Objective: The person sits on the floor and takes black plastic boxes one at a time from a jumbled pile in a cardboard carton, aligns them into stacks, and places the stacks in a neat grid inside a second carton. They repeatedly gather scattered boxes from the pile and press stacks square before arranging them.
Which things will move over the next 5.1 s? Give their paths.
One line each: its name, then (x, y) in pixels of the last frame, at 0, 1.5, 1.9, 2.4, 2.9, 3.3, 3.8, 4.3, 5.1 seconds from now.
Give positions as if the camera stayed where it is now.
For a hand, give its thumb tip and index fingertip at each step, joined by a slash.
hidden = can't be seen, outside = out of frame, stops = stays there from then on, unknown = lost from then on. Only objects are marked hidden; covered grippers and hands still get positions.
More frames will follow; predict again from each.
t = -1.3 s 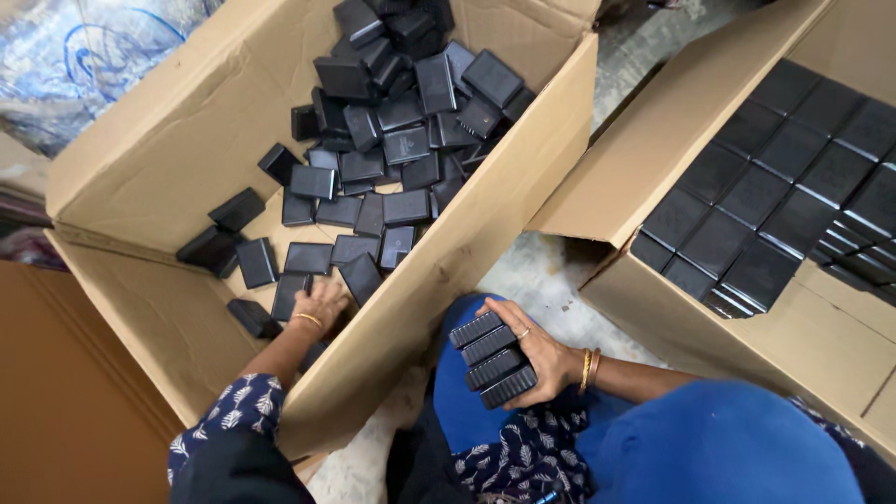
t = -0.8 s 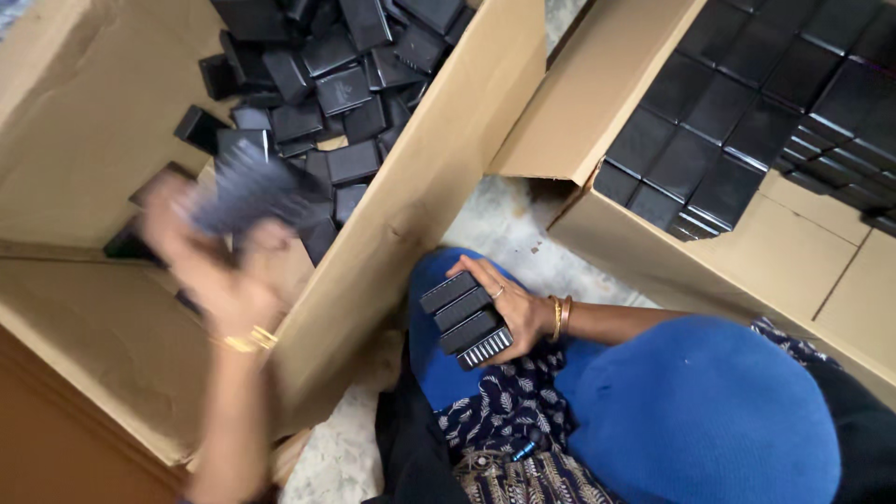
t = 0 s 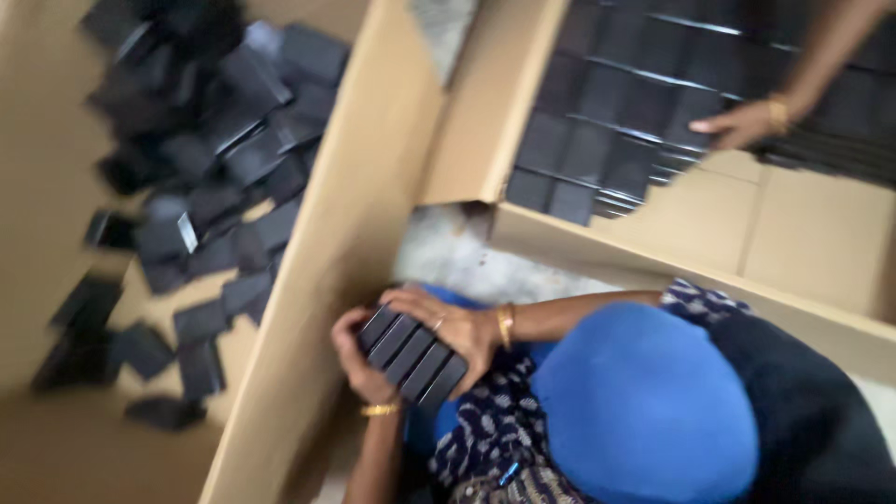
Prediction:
large cardboard carton: (189, 231) (189, 231) (189, 231) (189, 231) (185, 249) (173, 248) (174, 246) (169, 247) (162, 243)
stack of black plastic boxes: (416, 361) (602, 244) (620, 232) hidden hidden hidden hidden hidden hidden
stack of black plastic boxes: (73, 361) (73, 361) (73, 361) (67, 356) (61, 351) (95, 336) (130, 331) (115, 301) (138, 249)
left hand: (340, 335)/(364, 314) (390, 331)/(370, 312) (345, 347)/(317, 327) outside (90, 335)/(8, 356) (136, 343)/(81, 360) (162, 340)/(121, 339) (155, 315)/(95, 294) (145, 244)/(149, 242)
right hand: (456, 401)/(394, 305) (599, 229)/(580, 240) (631, 216)/(645, 224) (506, 196)/(491, 142) (370, 245)/(309, 220) (377, 247)/(304, 221) (380, 257)/(306, 221) (379, 257)/(312, 222) (370, 255)/(313, 224)

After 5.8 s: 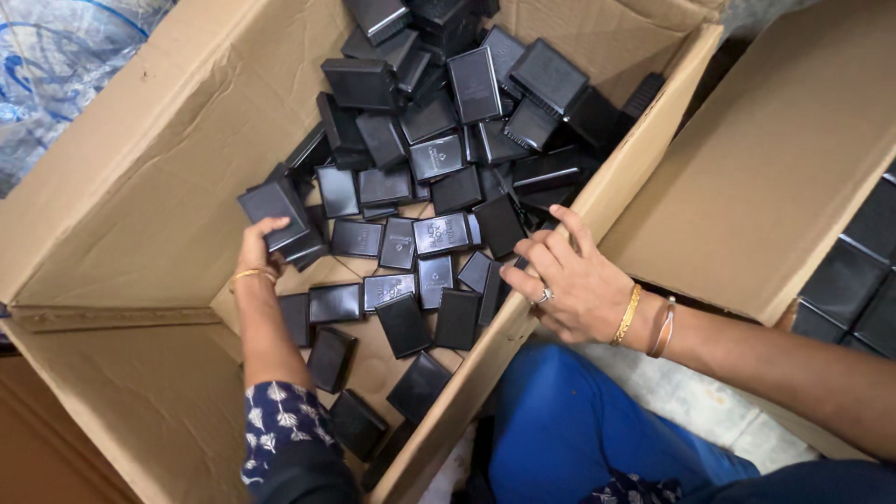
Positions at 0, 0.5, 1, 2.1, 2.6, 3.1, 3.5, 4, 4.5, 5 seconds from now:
large cardboard carton: (357, 241) (357, 244) (362, 245) (434, 347) stops
stack of black plastic boxes: (281, 220) (340, 209) (352, 210) (583, 395) (551, 428) (541, 426) (542, 445) outside (884, 371) (880, 355)
left hand: (286, 205)/(286, 212) (351, 218)/(314, 198) (367, 214)/(316, 192) outside/(550, 395) (498, 407)/(493, 354) (490, 389)/(506, 356) (486, 398)/(483, 346) (512, 390)/(490, 362) (542, 407)/(524, 371) (513, 406)/(497, 387)
right hand: (545, 317)/(505, 268) (539, 315)/(501, 265) (539, 313)/(499, 264) outside/(654, 339) outside/(594, 385) (577, 503)/(562, 369) outside/(583, 380) outside outside/(851, 347) outside

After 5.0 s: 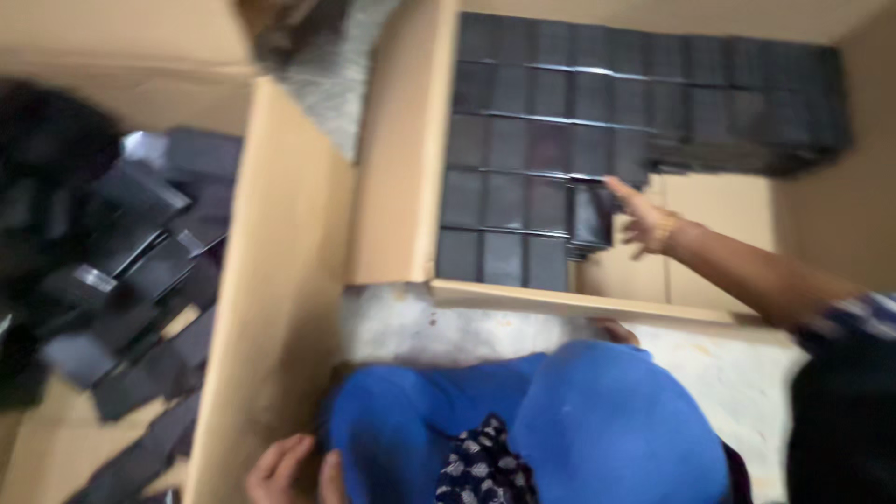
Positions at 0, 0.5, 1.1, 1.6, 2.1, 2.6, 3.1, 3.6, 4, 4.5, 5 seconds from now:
large cardboard carton: (147, 280) (147, 280) (77, 410) (55, 418) (46, 425) (52, 421) (51, 413) outside outside stops
stack of black plastic boxes: outside outside outside (107, 460) (129, 445) (210, 419) (220, 397) (113, 414) (193, 470) (346, 441) (361, 428)
left hand: (332, 441)/(302, 438) outside (215, 477)/(114, 467) (162, 451)/(113, 401) (168, 416)/(163, 404) (257, 424)/(210, 375) (277, 401)/(209, 360) (207, 374)/(87, 340) (335, 408)/(128, 408) (424, 422)/(316, 397) (179, 467)/(49, 442)
right hand: (612, 179)/(623, 206) (418, 294)/(384, 261) (323, 356)/(234, 321) (325, 353)/(234, 317) (326, 350)/(237, 314) (323, 348)/(229, 313) (321, 342)/(224, 306) (316, 357)/(218, 300) (371, 388)/(282, 265) (416, 416)/(350, 317) (424, 424)/(357, 336)

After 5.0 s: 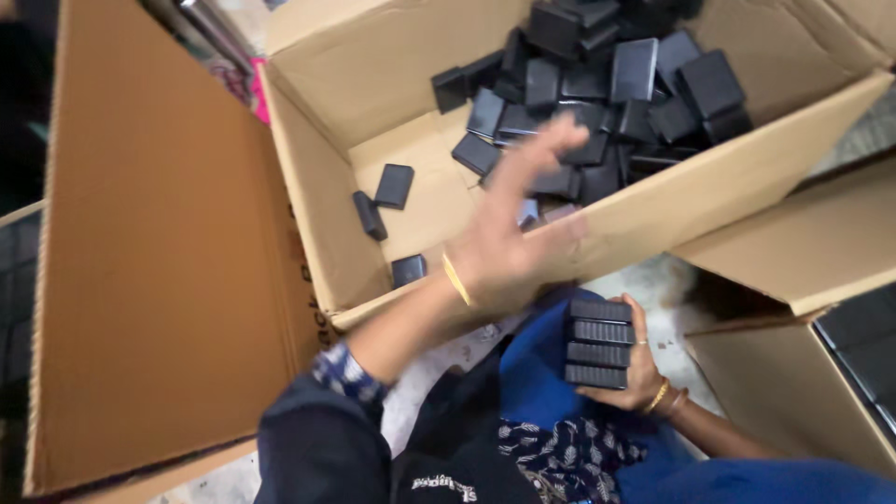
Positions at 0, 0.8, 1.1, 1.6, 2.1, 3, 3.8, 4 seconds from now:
stack of black plastic boxes: (599, 343) (594, 348) (595, 346) (597, 363) (585, 353) (627, 329) outside outside
black plastic box: (409, 272) (419, 277) (534, 96) (602, 299) (616, 303) (777, 289) hidden hidden
left hand: (566, 235)/(554, 155) (423, 267)/(417, 264) (508, 144)/(503, 110) (561, 319)/(557, 291) (566, 290)/(583, 290) (531, 257)/(541, 231) (575, 390)/(590, 376) (579, 392)/(595, 380)
right hand: (583, 393)/(627, 297) (577, 396)/(616, 300) (577, 395)/(622, 298) (573, 408)/(575, 345) (569, 410)/(626, 307) (619, 398)/(697, 274) outside outside

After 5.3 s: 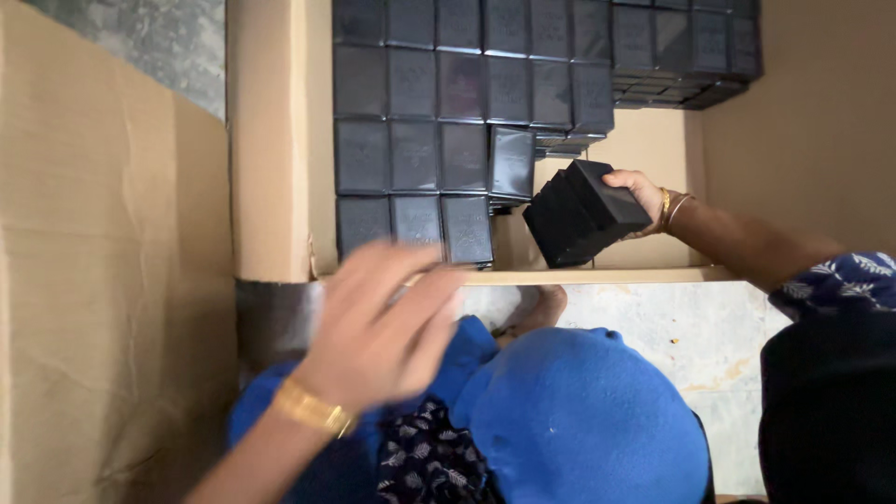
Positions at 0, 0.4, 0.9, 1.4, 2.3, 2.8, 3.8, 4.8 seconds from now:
large cardboard carton: (91, 273) (91, 273) (91, 273) (91, 273) (91, 273) (91, 273) (91, 273) outside
stack of black plastic boxes: (584, 214) (607, 196) (591, 217) (562, 235) (506, 246) (511, 241) hidden hidden
left hand: (435, 311)/(439, 290) (521, 258)/(520, 257) (511, 260)/(508, 255) (513, 216)/(537, 179) (465, 221)/(517, 156) (484, 251)/(528, 162) (17, 421)/outside (109, 393)/(30, 380)
right hand: (601, 174)/(575, 196) (646, 158)/(596, 162) (622, 185)/(577, 191) (577, 200)/(553, 212) (502, 229)/(487, 242) (507, 222)/(490, 246) (353, 214)/(306, 152) (229, 320)/(179, 309)

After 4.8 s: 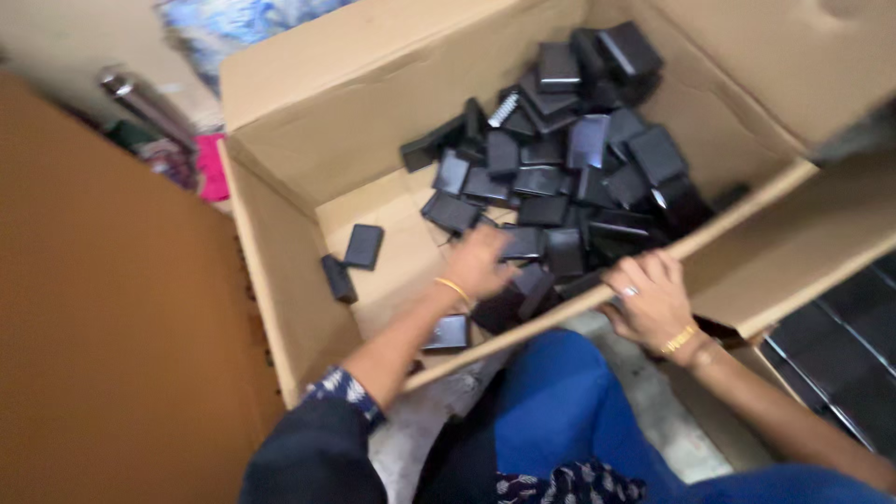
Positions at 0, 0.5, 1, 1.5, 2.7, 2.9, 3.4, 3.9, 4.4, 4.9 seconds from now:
large cardboard carton: (490, 189) (469, 197) (472, 188) (501, 166) stops
stack of black plastic boxes: (363, 246) (373, 246) (458, 267) (693, 256) (726, 289) (726, 291) (734, 290) (793, 281) (788, 298) (784, 303)
black plastic box: hidden hidden hidden hidden (567, 138) (613, 178) (589, 215) (738, 215) (753, 236) (738, 243)
left hand: (519, 270)/(513, 233) (383, 262)/(342, 211) (456, 279)/(452, 242) (632, 298)/(658, 215) (559, 130)/(558, 118) (622, 168)/(630, 149) (609, 201)/(594, 180) (729, 246)/(733, 189) (716, 142)/(707, 142) (645, 185)/(641, 167)
right hand: (604, 309)/(607, 281) (592, 311)/(594, 283) (588, 315)/(586, 288) (641, 279)/(664, 220) (718, 276)/(701, 263) (718, 276)/(699, 264) (721, 276)/(702, 264) (769, 283)/(752, 247) (793, 289)/(774, 244) (779, 292)/(727, 260)

